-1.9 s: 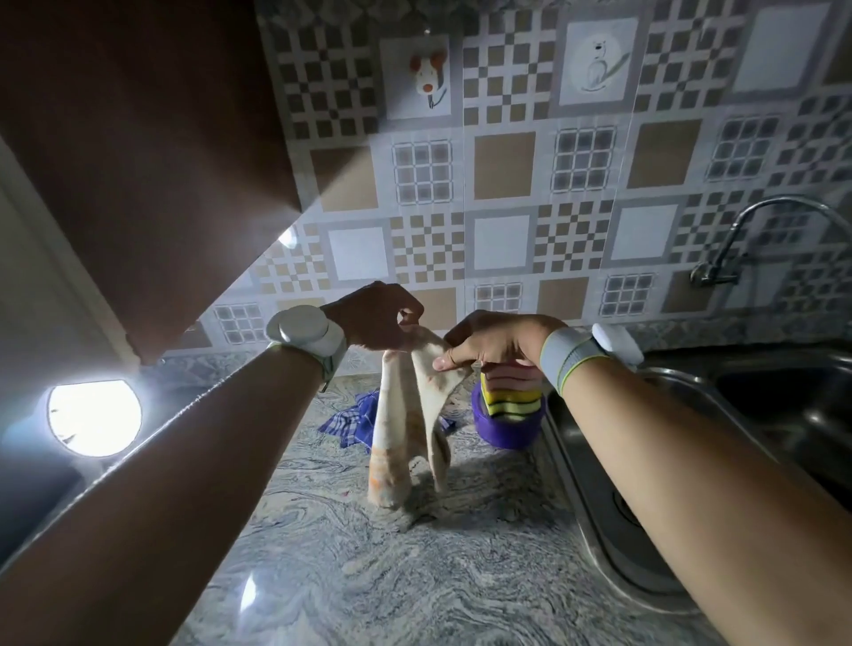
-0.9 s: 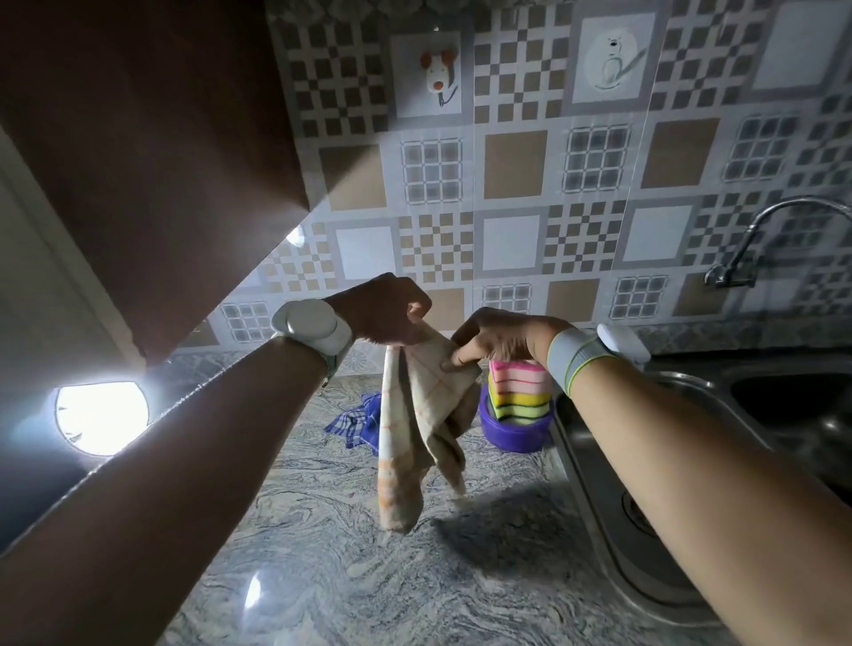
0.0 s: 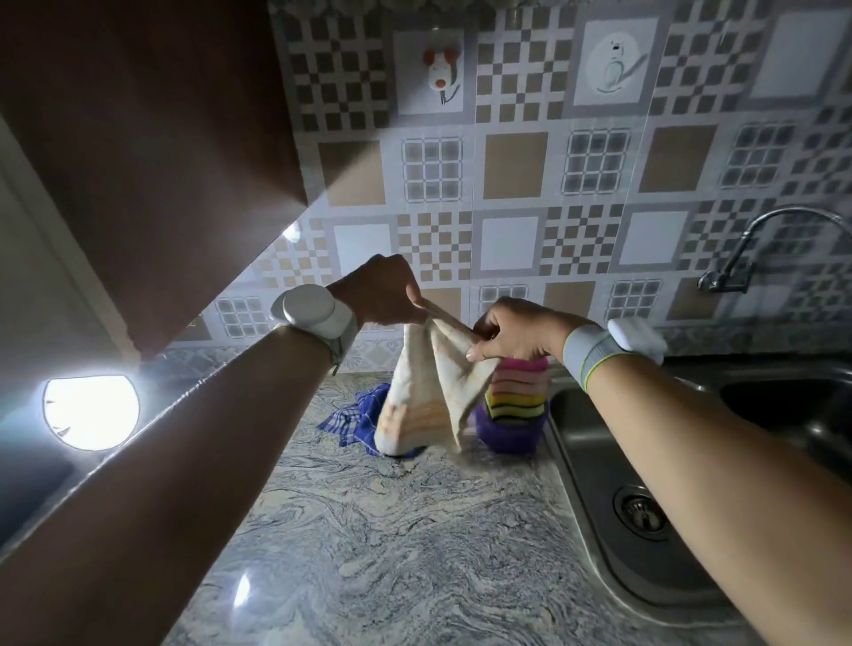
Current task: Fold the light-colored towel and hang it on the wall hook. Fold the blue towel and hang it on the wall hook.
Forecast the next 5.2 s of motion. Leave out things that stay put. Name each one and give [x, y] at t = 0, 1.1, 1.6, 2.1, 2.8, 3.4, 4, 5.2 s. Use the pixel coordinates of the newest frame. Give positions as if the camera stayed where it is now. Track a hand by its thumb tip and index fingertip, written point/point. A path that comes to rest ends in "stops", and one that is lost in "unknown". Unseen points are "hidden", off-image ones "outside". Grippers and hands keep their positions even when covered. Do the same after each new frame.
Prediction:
cream towel with orange stripes: [431, 384] [441, 290] [429, 273] [435, 174] [444, 122] [448, 137] [447, 146] [437, 164]
left hand: [429, 313]/[418, 304] [439, 249]/[427, 258] [431, 254]/[426, 225] [401, 140]/[399, 124] [419, 82]/[438, 82] [433, 120]/[431, 112] [417, 154]/[436, 147] [385, 433]/[374, 432]
right hand: [465, 355]/[486, 357] [483, 249]/[523, 199] [480, 230]/[476, 227] [467, 150]/[480, 139] [481, 95]/[464, 85] [474, 113]/[469, 107] [467, 138]/[462, 129] [412, 413]/[412, 418]

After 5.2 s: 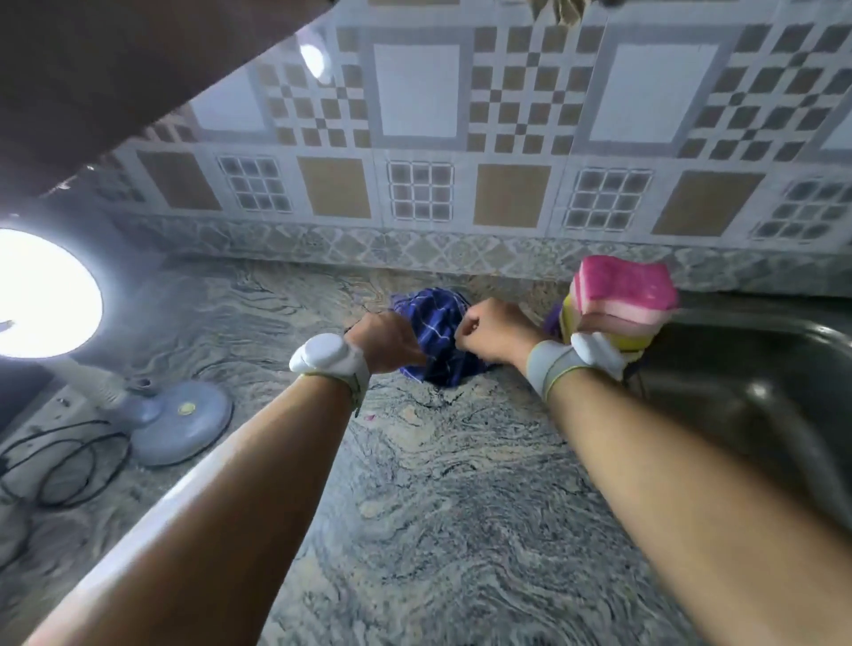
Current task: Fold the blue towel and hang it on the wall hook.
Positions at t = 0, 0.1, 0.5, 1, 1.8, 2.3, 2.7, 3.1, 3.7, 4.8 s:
blue checked towel: [435, 333] [428, 329] [435, 327] [427, 289] [465, 241] [498, 348] [482, 369] [498, 387] [492, 317] [475, 254]
left hand: [425, 358]/[411, 354] [434, 379]/[412, 355] [428, 337]/[415, 332] [429, 165]/[417, 162] outside [432, 159]/[422, 228] [431, 252]/[428, 258] [462, 353]/[457, 323] [439, 301]/[441, 307] [482, 99]/[510, 125]
right hand: [463, 338]/[461, 342] [457, 351]/[451, 349] [440, 350]/[440, 323] [422, 234]/[446, 241] [569, 149]/[580, 209] [570, 262]/[544, 307] [632, 235]/[569, 285] [554, 322]/[534, 279] [612, 157]/[629, 157] [575, 266]/[499, 309]

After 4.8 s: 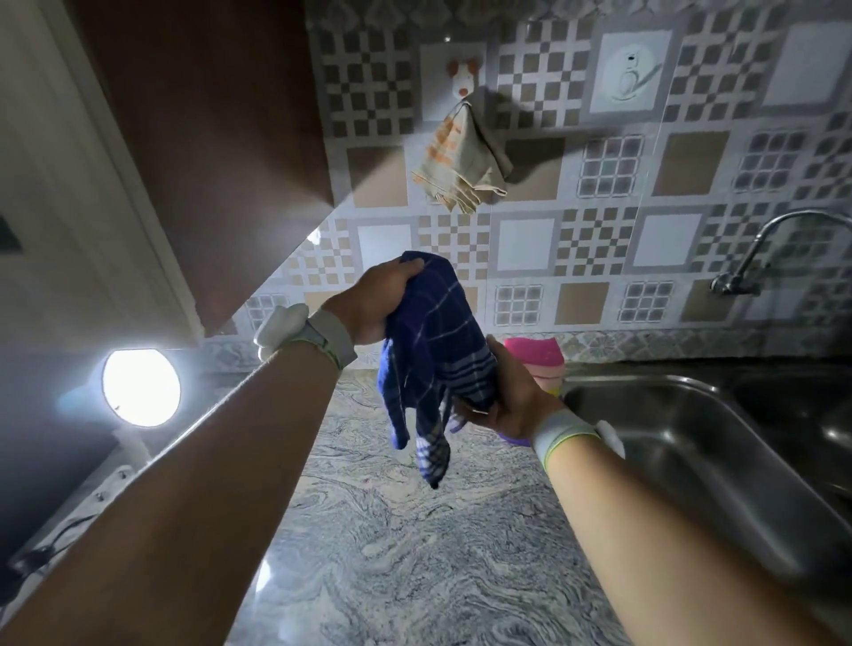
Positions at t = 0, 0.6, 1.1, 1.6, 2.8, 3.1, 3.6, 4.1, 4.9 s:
blue checked towel: [434, 349] [436, 397] [449, 390] [451, 378] [463, 375] [464, 406] [460, 400] [468, 415] [509, 413]
left hand: [421, 264]/[436, 273] [388, 308]/[391, 323] [392, 323]/[388, 331] [394, 316]/[401, 311] [411, 324]/[402, 316] [406, 342]/[423, 335] [443, 339]/[438, 285] [455, 337]/[438, 276] [474, 357]/[481, 346]
right hand: [484, 337]/[448, 368] [484, 351]/[496, 357] [509, 358]/[499, 325] [501, 325]/[501, 309] [518, 323]/[529, 318] [521, 352]/[484, 367] [476, 333]/[473, 326] [465, 356]/[470, 347] [511, 339]/[511, 333]

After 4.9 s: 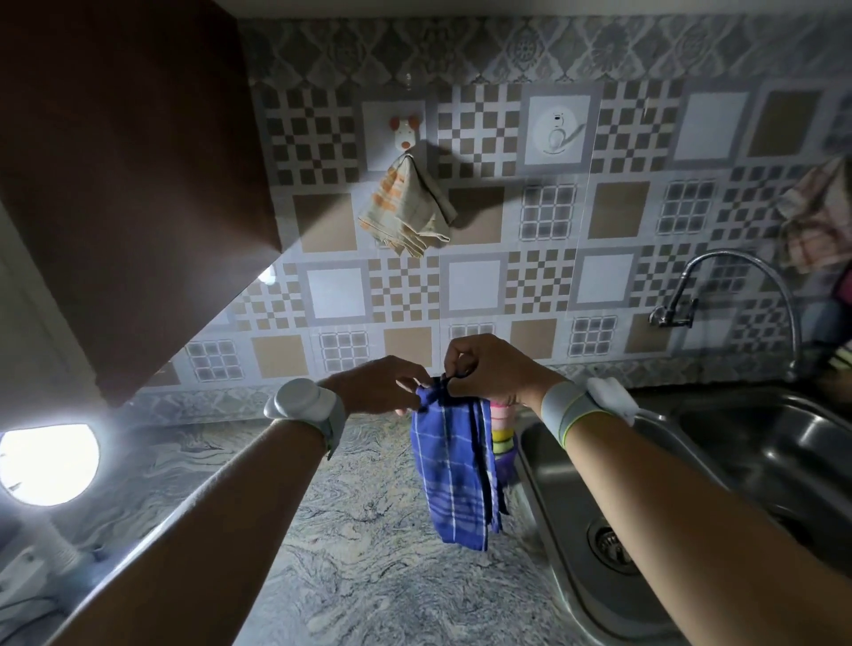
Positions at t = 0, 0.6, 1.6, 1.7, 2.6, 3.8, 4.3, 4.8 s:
blue checked towel: [455, 462] [448, 397] [458, 401] [451, 394] [464, 258] [492, 198] [494, 202] [511, 180]
left hand: [419, 404]/[427, 392] [448, 335]/[427, 328] [450, 339]/[421, 329] [457, 327]/[432, 312] [458, 212]/[454, 218] [484, 166]/[484, 166] [486, 163]/[488, 160] [504, 139]/[512, 124]
right hand: [454, 386]/[454, 379] [469, 340]/[471, 344] [483, 345]/[501, 331] [486, 339]/[501, 325] [500, 212]/[516, 183] [514, 165]/[518, 165] [515, 169]/[517, 166] [542, 143]/[539, 144]

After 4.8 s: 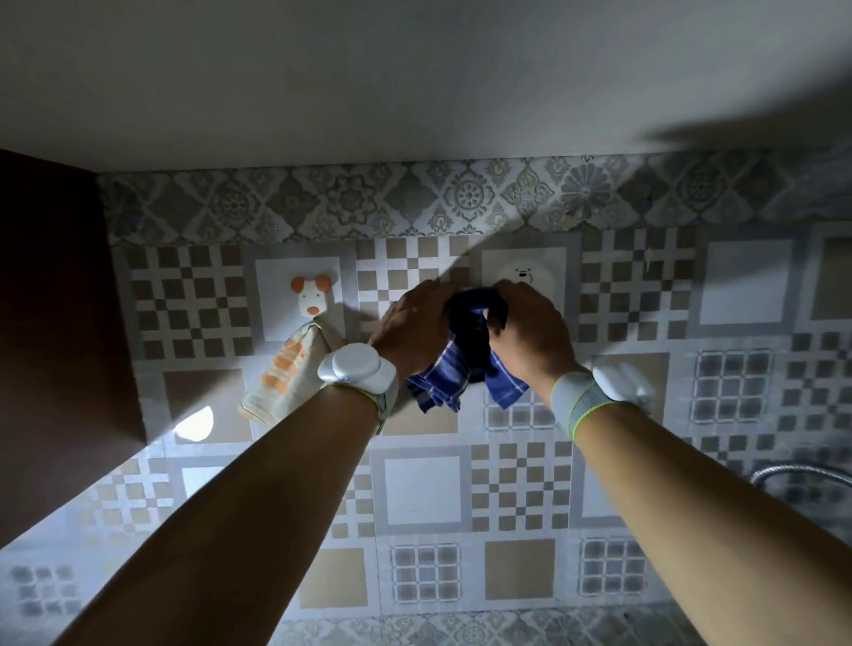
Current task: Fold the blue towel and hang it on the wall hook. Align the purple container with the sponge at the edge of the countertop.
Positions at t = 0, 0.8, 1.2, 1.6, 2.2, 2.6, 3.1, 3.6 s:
blue checked towel: [467, 346] [532, 340] [529, 351] [529, 350] [534, 361] stops
left hand: [442, 305]/[456, 284] [505, 301]/[505, 290] [507, 324]/[512, 305] [483, 357]/[490, 338] outside outside outside outside
right hand: [498, 310]/[495, 309] [563, 305]/[566, 294] [560, 348]/[557, 342] [573, 358]/[575, 331] outside outside outside outside

